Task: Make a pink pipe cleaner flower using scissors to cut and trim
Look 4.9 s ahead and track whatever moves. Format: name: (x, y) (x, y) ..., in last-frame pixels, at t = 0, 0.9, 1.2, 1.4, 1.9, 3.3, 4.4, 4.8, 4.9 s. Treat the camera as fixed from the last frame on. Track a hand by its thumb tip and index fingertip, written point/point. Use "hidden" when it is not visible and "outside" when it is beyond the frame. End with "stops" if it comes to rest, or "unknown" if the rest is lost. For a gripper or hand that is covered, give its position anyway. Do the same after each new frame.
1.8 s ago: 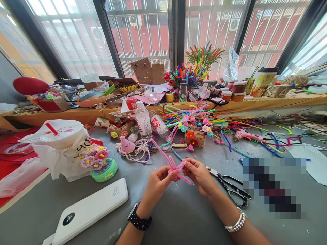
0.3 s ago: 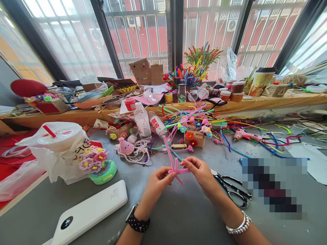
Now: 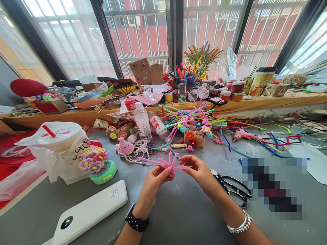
pink pipe cleaner flower: (171, 169) (174, 171) (173, 171) (173, 171) (174, 171) (173, 171) (173, 169) (177, 167) (179, 167)
left hand: (172, 167)/(172, 170) (176, 170)/(175, 174) (173, 168)/(174, 172) (172, 166)/(173, 172) (173, 168)/(174, 173) (174, 169)/(174, 173) (173, 172)/(173, 175) (173, 174)/(176, 177) (174, 175)/(178, 176)
right hand: (182, 167)/(180, 161) (178, 171)/(183, 171) (178, 170)/(180, 170) (179, 169)/(177, 168) (180, 174)/(174, 172) (182, 173)/(175, 170) (179, 172)/(177, 173) (178, 173)/(177, 178) (177, 172)/(178, 177)

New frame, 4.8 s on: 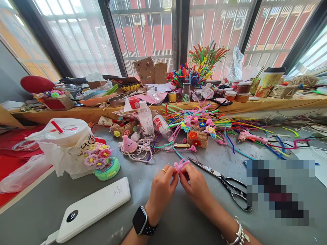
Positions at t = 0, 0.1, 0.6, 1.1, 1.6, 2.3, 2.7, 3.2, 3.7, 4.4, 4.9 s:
pink pipe cleaner flower: (180, 167) (182, 167) (175, 167) (176, 167) (179, 168) (178, 168) (178, 169) (178, 172) (178, 168) (183, 176) (178, 168)
left hand: (176, 174)/(179, 177) (177, 174)/(181, 176) (176, 169)/(176, 173) (176, 171)/(177, 175) (179, 172)/(181, 172) (177, 169)/(178, 172) (178, 169)/(177, 172) (179, 172)/(178, 175) (179, 171)/(176, 169) (184, 177)/(178, 179) (180, 171)/(179, 170)
right hand: (181, 172)/(180, 177) (180, 172)/(181, 177) (182, 171)/(181, 172) (181, 173)/(179, 175) (181, 171)/(182, 175) (181, 171)/(182, 176) (181, 168)/(182, 173) (180, 170)/(180, 170) (180, 169)/(182, 169) (183, 169)/(184, 174) (184, 170)/(182, 169)

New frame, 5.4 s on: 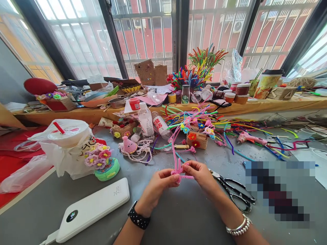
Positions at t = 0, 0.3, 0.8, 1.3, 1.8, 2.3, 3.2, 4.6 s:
pink pipe cleaner flower: (178, 173) (173, 168) (175, 168) (177, 169) (176, 167) (176, 168) (173, 166) (167, 160)
left hand: (180, 175)/(181, 176) (174, 169)/(175, 169) (178, 172)/(176, 173) (179, 172)/(180, 168) (177, 171)/(178, 168) (177, 172)/(178, 169) (173, 168)/(173, 165) (169, 164)/(168, 160)
right hand: (183, 165)/(182, 169) (181, 171)/(180, 168) (182, 167)/(181, 169) (183, 166)/(185, 168) (183, 168)/(180, 168) (182, 172)/(177, 170) (184, 168)/(180, 164) (203, 137)/(199, 137)

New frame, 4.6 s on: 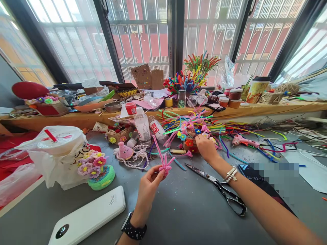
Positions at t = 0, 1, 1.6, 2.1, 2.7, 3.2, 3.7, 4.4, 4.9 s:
right hand: (200, 141)/(196, 142) (204, 153)/(197, 149) (205, 159)/(197, 154) (198, 152)/(200, 139) (199, 137)/(201, 142) (200, 136)/(200, 135) (200, 136)/(198, 135) (200, 134)/(198, 133) (199, 136)/(196, 137)

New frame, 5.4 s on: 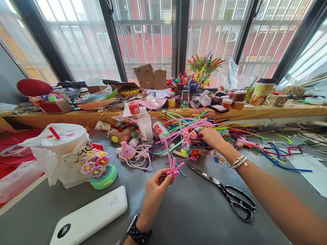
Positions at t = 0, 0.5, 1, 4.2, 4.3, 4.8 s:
right hand: (202, 137)/(198, 138) (199, 134)/(197, 135) (200, 128)/(199, 128) unknown

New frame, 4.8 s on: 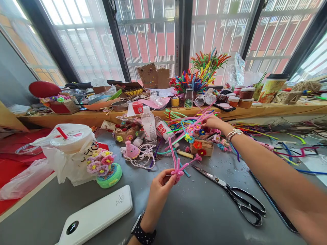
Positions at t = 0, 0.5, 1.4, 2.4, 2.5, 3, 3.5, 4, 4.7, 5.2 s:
pink pipe cleaner flower: (177, 171) (176, 169) (176, 170) (176, 171) (175, 170) (172, 167) (174, 168) (175, 168) (178, 171) (180, 171)
small metal scissors: hidden hidden (202, 104) (219, 98) (221, 98) (207, 192) (196, 198) (199, 182) (191, 187) (191, 187)
left hand: (178, 175)/(178, 172) (177, 173)/(177, 170) (176, 173)/(176, 171) (176, 174)/(177, 171) (175, 173)/(176, 170) (172, 171)/(172, 168) (173, 171)/(174, 168) (175, 172)/(174, 168) (177, 177)/(173, 168) (178, 178)/(173, 167)
right hand: (199, 122)/(199, 122) (217, 117)/(219, 118) (200, 100)/(198, 102) unknown

